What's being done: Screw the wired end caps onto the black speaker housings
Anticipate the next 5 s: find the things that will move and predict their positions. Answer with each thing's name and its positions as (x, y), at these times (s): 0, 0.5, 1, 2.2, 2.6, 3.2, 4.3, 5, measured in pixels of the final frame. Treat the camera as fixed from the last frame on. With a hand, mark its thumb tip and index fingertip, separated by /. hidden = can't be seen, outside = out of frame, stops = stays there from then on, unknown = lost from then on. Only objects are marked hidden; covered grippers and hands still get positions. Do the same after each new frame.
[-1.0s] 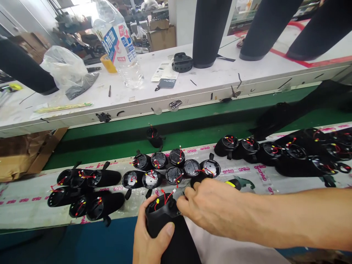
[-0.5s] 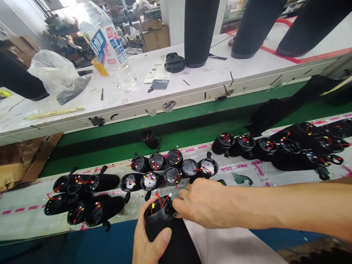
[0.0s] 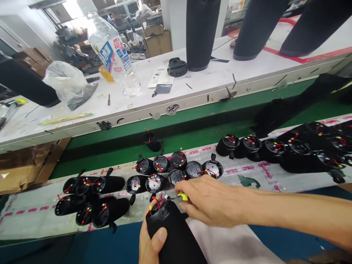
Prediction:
black wired speaker housing: (173, 233) (168, 235) (168, 238) (170, 233) (175, 229) (181, 224) (184, 223) (184, 225)
yellow and black utility knife: (183, 197) (179, 218) (180, 221) (176, 218) (183, 211) (192, 203) (189, 187) (194, 204)
left hand: (160, 224)/(155, 201) (162, 221)/(149, 203) (162, 219)/(148, 206) (161, 213)/(148, 207) (161, 216)/(157, 198) (178, 214)/(170, 189) (173, 221)/(168, 188) (178, 212)/(175, 191)
right hand: (179, 208)/(179, 199) (182, 225)/(186, 227) (189, 224)/(185, 233) (186, 224)/(183, 228) (184, 215)/(187, 216) (190, 203)/(192, 199) (181, 197)/(183, 194) (194, 205)/(198, 206)

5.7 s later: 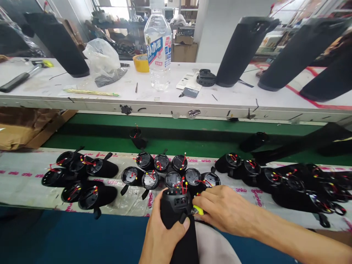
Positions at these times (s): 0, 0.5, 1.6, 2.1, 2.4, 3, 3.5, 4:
black wired speaker housing: (179, 224) (213, 211) (231, 195) stops
black wired speaker housing: (137, 138) (137, 138) (132, 133) (112, 138) (149, 197) (169, 210) (172, 215) (170, 220)
yellow and black utility knife: (198, 210) (244, 224) (233, 219) (221, 216) (212, 214) (192, 209) (184, 210) (182, 218)
left hand: (185, 215)/(169, 190) (223, 224)/(205, 184) (134, 132)/(126, 129) (118, 139)/(104, 131) (113, 185)/(125, 170) (163, 202)/(150, 180) (171, 207)/(154, 185) (170, 210)/(151, 191)
right hand: (193, 212)/(197, 210) (240, 233)/(223, 207) (235, 218)/(223, 205) unknown

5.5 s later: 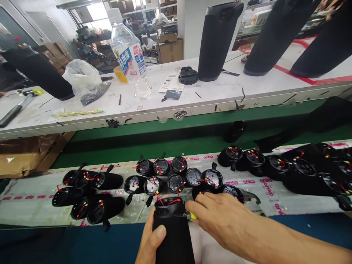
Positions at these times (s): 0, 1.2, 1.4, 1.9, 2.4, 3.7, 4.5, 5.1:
black wired speaker housing: (173, 231) (175, 233) (175, 233) (177, 234) (172, 235) stops
yellow and black utility knife: (193, 216) (193, 215) (191, 218) (192, 219) (194, 219) (190, 221) (192, 214) (186, 219)
left hand: (159, 221)/(168, 200) (175, 225)/(168, 197) (180, 223)/(164, 195) (180, 225)/(164, 198) (168, 230)/(169, 198) (176, 225)/(163, 201) (165, 225)/(167, 200) (170, 221)/(159, 199)
right hand: (201, 215)/(193, 217) (189, 220)/(197, 220) (193, 222)/(197, 226) (212, 221)/(200, 227) (189, 221)/(194, 220) (200, 222)/(197, 229) (185, 220)/(191, 218) (186, 221)/(192, 224)

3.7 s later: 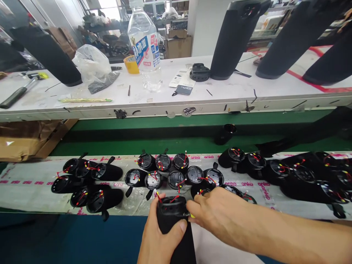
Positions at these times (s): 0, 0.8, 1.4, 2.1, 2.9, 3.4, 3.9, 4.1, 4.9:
yellow and black utility knife: (192, 216) (197, 209) (190, 213) (190, 212) (185, 213) (189, 208) (188, 212) (189, 212) (181, 215)
left hand: (181, 217)/(165, 194) (171, 216)/(171, 193) (174, 214)/(161, 192) (174, 212)/(161, 193) (176, 213)/(161, 190) (170, 207)/(161, 188) (173, 213)/(162, 192) (174, 214)/(162, 194) (171, 212)/(155, 197)
right hand: (203, 217)/(199, 223) (189, 214)/(195, 212) (189, 215)/(195, 218) (199, 213)/(194, 217) (187, 216)/(190, 213) (187, 212)/(194, 212) (190, 213)/(192, 215) (188, 216)/(194, 216) (199, 216)/(193, 220)

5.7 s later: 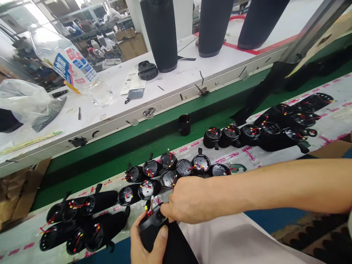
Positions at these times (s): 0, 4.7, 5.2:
black wired speaker housing: (165, 236) (131, 218) (131, 218)
right hand: (172, 218)/(174, 212) (181, 202)/(190, 198) (184, 205)/(192, 202)

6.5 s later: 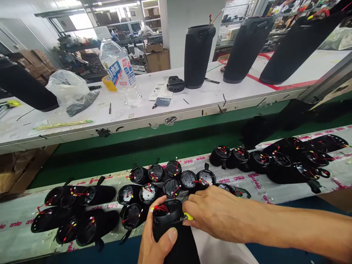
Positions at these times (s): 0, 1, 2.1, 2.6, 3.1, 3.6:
yellow and black utility knife: (188, 216) (191, 218) (193, 221) (190, 221) (213, 212) (213, 212)
left hand: (173, 224)/(164, 198) (178, 224)/(163, 201) (176, 223)/(161, 201) (176, 224)/(162, 205) stops
right hand: (184, 225)/(193, 217) (193, 217)/(194, 217) (208, 214)/(193, 211) (207, 215)/(190, 207) (208, 216)/(190, 207) (204, 216)/(188, 205)

